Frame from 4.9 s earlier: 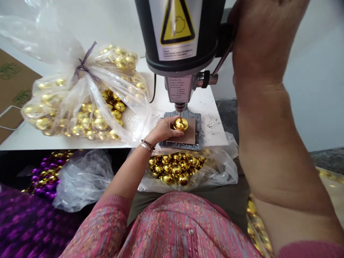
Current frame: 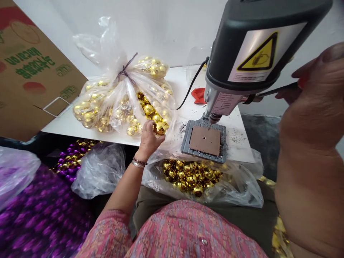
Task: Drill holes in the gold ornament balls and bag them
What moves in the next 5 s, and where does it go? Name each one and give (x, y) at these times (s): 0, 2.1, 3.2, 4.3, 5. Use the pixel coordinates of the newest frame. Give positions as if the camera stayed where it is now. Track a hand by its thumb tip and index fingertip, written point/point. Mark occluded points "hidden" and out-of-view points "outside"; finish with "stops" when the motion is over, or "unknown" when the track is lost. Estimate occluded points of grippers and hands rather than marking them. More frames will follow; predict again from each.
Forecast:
gold ornament ball: (160, 128) (207, 134) (207, 135) hidden hidden
drill press lever with red knob: (279, 90) (280, 88) (257, 115) (274, 97) (272, 97)
left hand: (162, 134)/(157, 123) (212, 141)/(208, 132) (210, 141)/(208, 134) (166, 124)/(168, 122) (185, 142)/(185, 131)
right hand: (342, 45)/(310, 74) outside/(331, 70) (265, 130)/(258, 130) (330, 73)/(298, 91) (314, 68)/(297, 89)

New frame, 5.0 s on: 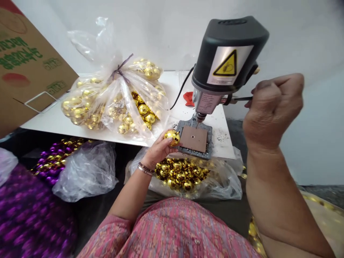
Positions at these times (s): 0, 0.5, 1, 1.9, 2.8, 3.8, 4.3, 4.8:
gold ornament ball: (172, 138) (183, 133) (181, 143) (194, 169) (190, 177) (187, 178) (188, 178) (185, 172)
drill press lever with red knob: (245, 99) (243, 92) (247, 82) (249, 80) stops
left hand: (175, 138)/(175, 129) (188, 132)/(182, 129) (176, 132)/(184, 142) (198, 176)/(198, 158) (190, 187)/(192, 163) (188, 187)/(189, 165) (191, 192)/(189, 166) (188, 177)/(183, 160)
right hand: (268, 77)/(260, 93) (262, 61)/(272, 74) (290, 22)/(269, 55) (204, 177)/(209, 175) (202, 184)/(201, 182) (200, 184)/(197, 179) (199, 178)/(194, 177) (195, 172)/(189, 172)

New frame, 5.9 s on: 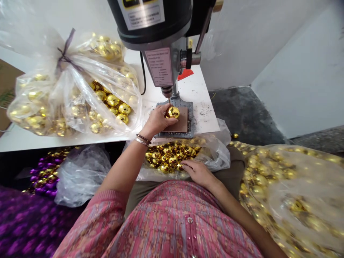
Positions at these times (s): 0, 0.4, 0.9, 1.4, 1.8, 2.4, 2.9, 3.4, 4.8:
gold ornament ball: (173, 113) (173, 115) (174, 114) (175, 115) (175, 115) (176, 115) (176, 115) (170, 139) hidden
drill press lever with red knob: (204, 30) (204, 30) (204, 30) (215, 28) (215, 43) (207, 72) (206, 73) (219, 44) (216, 35)
left hand: (175, 120)/(173, 107) (177, 121)/(174, 107) (177, 122)/(174, 109) (177, 122)/(175, 109) (177, 122)/(175, 110) (177, 122)/(175, 108) (177, 122)/(175, 109) (167, 139)/(167, 120) (160, 114)/(161, 109)
right hand: (180, 168)/(180, 164) (184, 166)/(184, 164) (177, 152)/(176, 153) unknown

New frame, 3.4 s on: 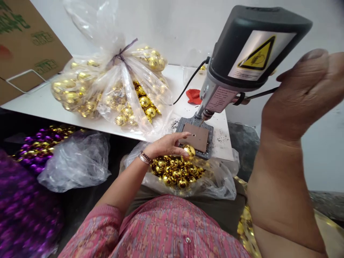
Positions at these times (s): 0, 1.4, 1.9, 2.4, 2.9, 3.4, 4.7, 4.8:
gold ornament ball: hidden (187, 124) (193, 128) (196, 131) (197, 131) (197, 131) (179, 164) hidden
drill press lever with red knob: (264, 93) (262, 85) (260, 82) (260, 82) (258, 102) (250, 109) (260, 97) (259, 97)
left hand: (187, 152)/(191, 135) (189, 128)/(189, 123) (195, 134)/(191, 125) (194, 138)/(195, 124) (195, 138)/(194, 125) (195, 139)/(194, 124) (176, 143)/(178, 131) (163, 123)/(166, 117)
right hand: outside/(300, 76) (330, 24)/(307, 45) (327, 19)/(316, 47) (327, 16)/(309, 43) (305, 84)/(276, 99) (264, 115)/(253, 119) (314, 68)/(284, 90) (308, 69)/(281, 89)

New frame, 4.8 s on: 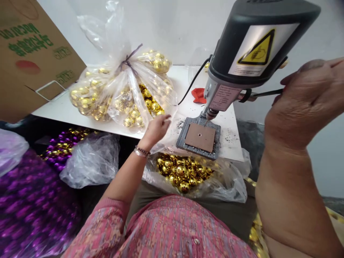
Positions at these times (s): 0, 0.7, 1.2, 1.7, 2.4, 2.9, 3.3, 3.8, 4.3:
gold ornament ball: (160, 114) (164, 115) (193, 127) (197, 127) (201, 131) (202, 131) (203, 131) (200, 132) hidden
drill press lever with red knob: (268, 93) (268, 95) (271, 94) (271, 87) (269, 97) (260, 108) (257, 109) (270, 91) (269, 92)
left hand: (168, 123)/(171, 117) (165, 118)/(165, 109) (197, 134)/(192, 121) (200, 134)/(199, 124) (201, 138)/(203, 123) (201, 139)/(205, 127) (202, 139)/(204, 127) (201, 141)/(203, 129) (159, 117)/(162, 113)
right hand: (321, 59)/(291, 83) (326, 74)/(290, 86) (318, 61)/(288, 82) (308, 33)/(317, 58) (284, 90)/(285, 104) (263, 112)/(258, 117) (259, 121)/(253, 121) (320, 61)/(293, 80) (319, 62)/(294, 80)

